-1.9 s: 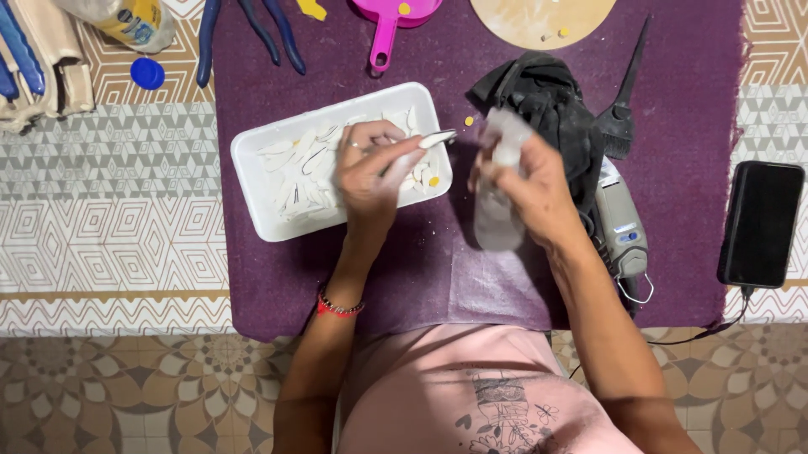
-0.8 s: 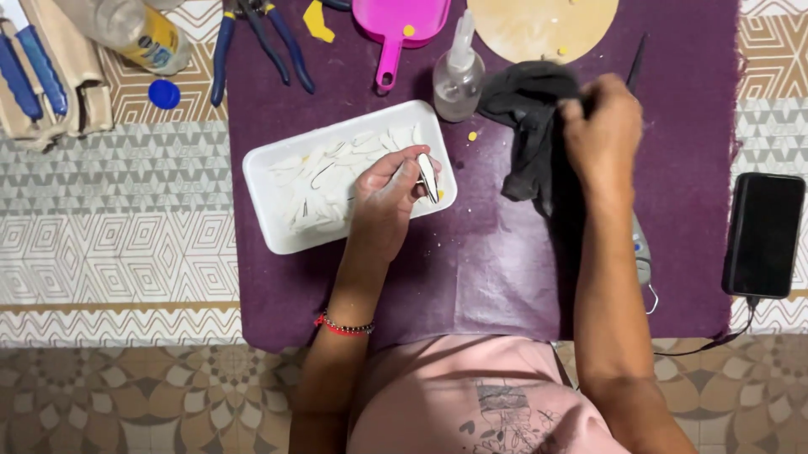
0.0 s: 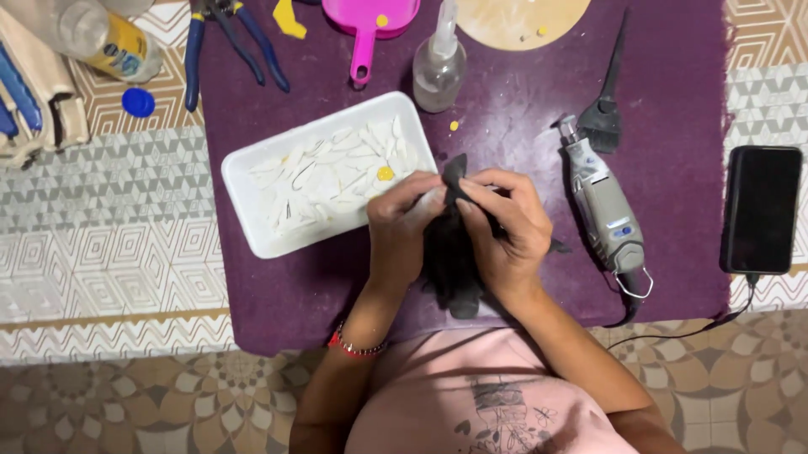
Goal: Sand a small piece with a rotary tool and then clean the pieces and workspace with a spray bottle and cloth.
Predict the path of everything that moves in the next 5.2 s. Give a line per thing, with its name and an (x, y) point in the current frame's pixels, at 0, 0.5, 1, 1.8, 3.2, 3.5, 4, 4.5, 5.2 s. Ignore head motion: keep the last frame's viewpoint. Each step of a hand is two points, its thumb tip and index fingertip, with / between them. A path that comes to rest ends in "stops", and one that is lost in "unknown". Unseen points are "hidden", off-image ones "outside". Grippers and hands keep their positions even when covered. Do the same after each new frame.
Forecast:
black cloth: (454, 250) (449, 251) (448, 243) (459, 226) (457, 225) (457, 238) (451, 239) (452, 243) (502, 230)
left hand: (446, 188)/(448, 180) (450, 175)/(451, 163) (444, 182)/(445, 174) (439, 178)/(441, 172) (448, 185)/(449, 189) (443, 185)/(448, 187) (439, 191)/(444, 190) (450, 196)/(455, 194) (453, 189)/(465, 179)
right hand: (457, 202)/(464, 186) (455, 201)/(457, 192) (453, 200)/(453, 190) (482, 191)/(484, 169) (468, 231)/(461, 213) (467, 233)/(466, 225) (459, 232)/(458, 211) (471, 222)/(459, 197) (564, 190)/(539, 185)

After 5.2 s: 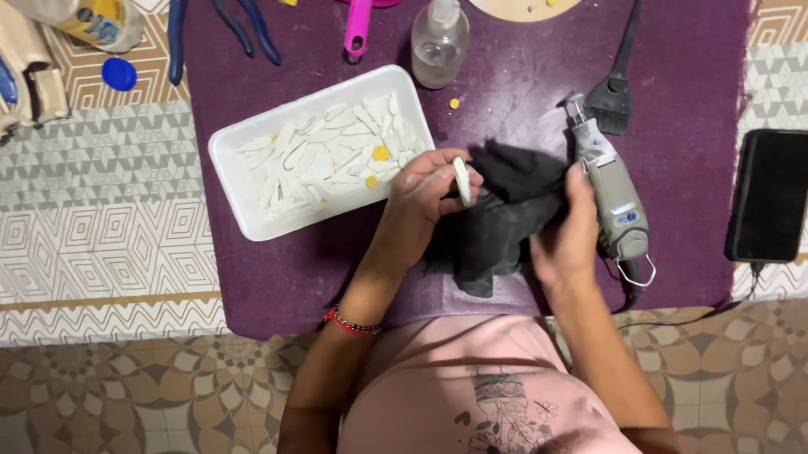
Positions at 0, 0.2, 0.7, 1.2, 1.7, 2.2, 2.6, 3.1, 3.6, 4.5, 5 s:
clear spray bottle: (438, 43) (438, 43) (438, 43) (438, 43) (438, 43) (438, 43) (542, 222) (542, 272) (536, 270) (541, 258) (532, 257)
black cloth: (501, 214) (534, 186) (575, 161) (520, 191) (491, 188) (478, 199) stops
white petal-shaped piece: (462, 180) (458, 169) (462, 223) (495, 184) (488, 200) (492, 194) stops
left hand: (451, 170)/(465, 160) (441, 158)/(463, 137) (453, 206)/(478, 172) (495, 198)/(493, 186) (481, 215)/(474, 205) (475, 201)/(469, 204) (459, 213)/(464, 206) (316, 156)/(307, 143) (293, 172)/(286, 158) (290, 173)/(287, 162) (281, 177)/(279, 144)
right hand: (568, 173)/(542, 168) (617, 132)/(580, 110) (676, 155)/(665, 95) (586, 166)/(623, 171) (512, 192)/(524, 179) (416, 36)/(455, 20) (533, 189)/(530, 152) (521, 244)/(520, 240) (521, 243)/(515, 226) (531, 236)/(524, 211) (525, 232)/(515, 215)

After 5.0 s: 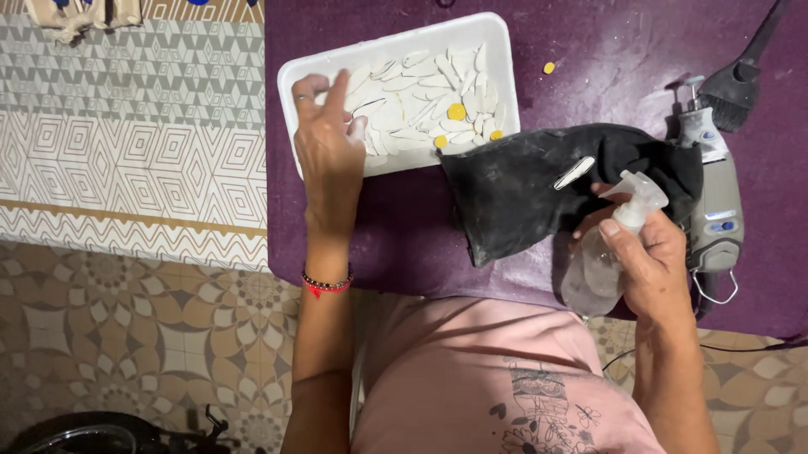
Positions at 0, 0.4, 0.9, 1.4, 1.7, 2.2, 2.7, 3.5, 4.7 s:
clear spray bottle: (606, 252) (608, 257) (610, 258) (594, 258) (596, 266) (606, 257) (610, 264) (594, 263) (607, 263)
left hand: (348, 123)/(353, 86) (359, 123)/(355, 114) (538, 176)/(535, 185) (380, 111)/(394, 96) (342, 115)/(360, 87) (360, 86)/(382, 73) (553, 187)/(551, 182) (302, 145)/(312, 139) (519, 163)/(518, 151)
right hand: (605, 224)/(594, 204) (607, 228)/(598, 195) (600, 233)/(603, 189) (574, 222)/(570, 216) (586, 232)/(574, 212) (602, 226)/(588, 201) (592, 233)/(589, 226) (579, 230)/(573, 217) (597, 237)/(594, 192)

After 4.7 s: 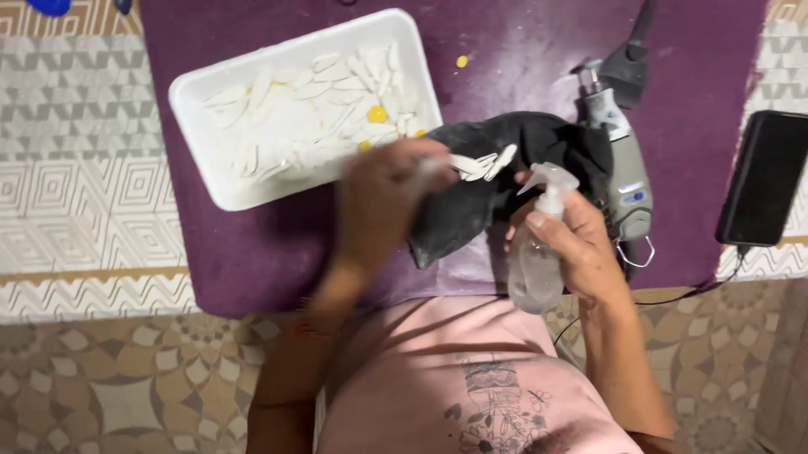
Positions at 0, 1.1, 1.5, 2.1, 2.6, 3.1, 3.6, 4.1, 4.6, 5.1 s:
clear spray bottle: (540, 246) (538, 255) (538, 255) (529, 251) (538, 245) (538, 251) (530, 248) (526, 251) stops
white petal-shaped piece: (463, 163) (483, 179) stops
white petal-shaped piece: hidden hidden hidden hidden (412, 150) (483, 163) stops
left hand: (444, 160)/(441, 148) (205, 162)/(212, 142) (202, 171)/(224, 162) (240, 169)/(239, 177) (391, 161)/(388, 162) (391, 145)/(391, 104) (242, 154)/(197, 135) (203, 155)/(234, 148) (284, 104)/(289, 87) (290, 144)/(307, 150)
right hand: (528, 222)/(519, 179) (526, 226)/(516, 209) (532, 229)/(516, 195) (521, 229)/(509, 198) (531, 220)/(524, 178) (522, 224)/(513, 207) (514, 217)/(506, 198) (523, 232)/(519, 192) (521, 231)/(514, 191) (517, 228)/(513, 182)

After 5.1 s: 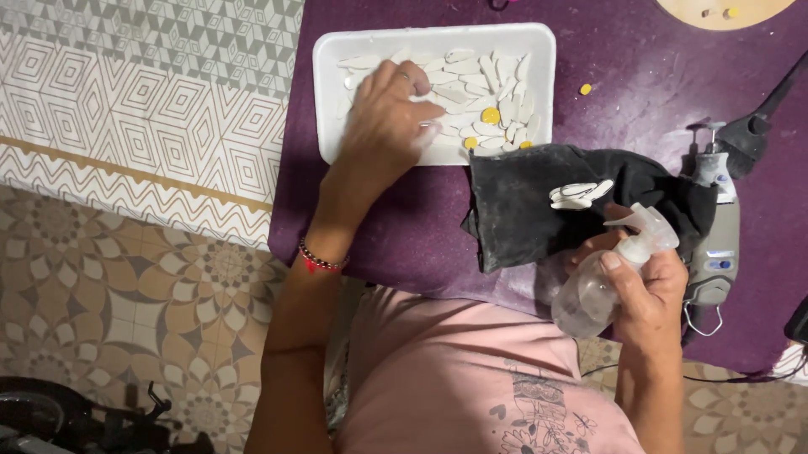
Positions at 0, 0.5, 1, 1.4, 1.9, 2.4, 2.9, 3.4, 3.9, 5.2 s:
clear spray bottle: (603, 277) (620, 278) (614, 287) (611, 283) (602, 293) (613, 289) (605, 285) (609, 286) (615, 285) (690, 120)
left hand: (413, 119)/(424, 129) (445, 136)/(443, 140) (564, 196)/(569, 186) (430, 138)/(437, 137) (336, 123)/(344, 114) (350, 128)/(346, 135) (308, 109)/(331, 114) (499, 148)/(505, 110) (419, 129)/(458, 126) (459, 168)/(443, 165)
right hand: (609, 257)/(611, 213) (615, 258)/(618, 222) (598, 264)/(605, 230) (588, 254)/(588, 243) (590, 264)/(587, 254) (621, 261)/(620, 225) (615, 259)/(612, 227) (612, 261)/(610, 227) (619, 261)/(617, 226) (698, 90)/(772, 53)

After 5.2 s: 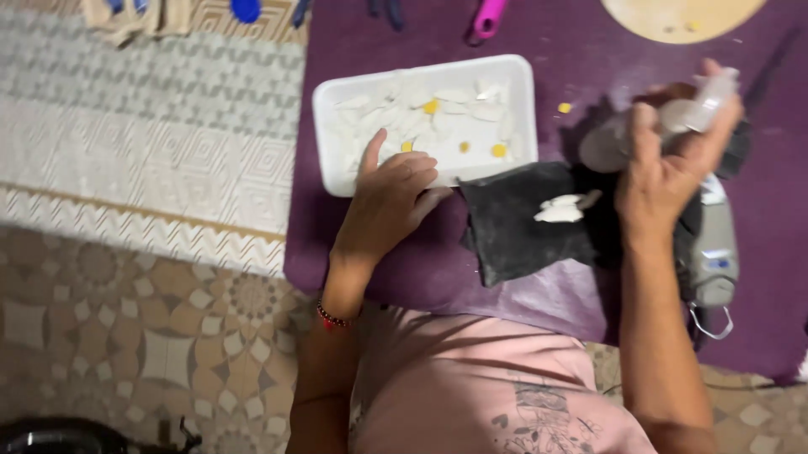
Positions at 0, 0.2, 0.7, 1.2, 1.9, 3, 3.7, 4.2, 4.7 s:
clear spray bottle: (646, 130) (642, 130) (641, 130) (704, 196) (598, 296) (604, 302) (616, 70) stops
black cloth: (555, 221) (555, 221) (555, 221) (555, 221) (555, 221) (555, 221) (555, 221) (567, 214) (584, 217)
grey rotary tool: (715, 237) (715, 237) (715, 237) (715, 237) (715, 237) (715, 237) (715, 237) (700, 221) (748, 238)
white petal-shaped piece: hidden hidden hidden (345, 90) (554, 213) stops
left hand: (446, 190)/(430, 189) (363, 152)/(372, 140) (316, 117)/(330, 100) (337, 106)/(337, 107) (500, 187)/(501, 179) (440, 158)/(435, 143) (459, 168)/(452, 155) (474, 174)/(472, 163) (539, 198)/(536, 184)
right hand: (649, 104)/(706, 66) (640, 104)/(695, 68) (607, 122)/(692, 71) (726, 169)/(746, 142) (586, 280)/(592, 249) (590, 285)/(601, 248) (578, 69)/(672, 19) (678, 271)/(751, 221) (711, 281)/(800, 257)

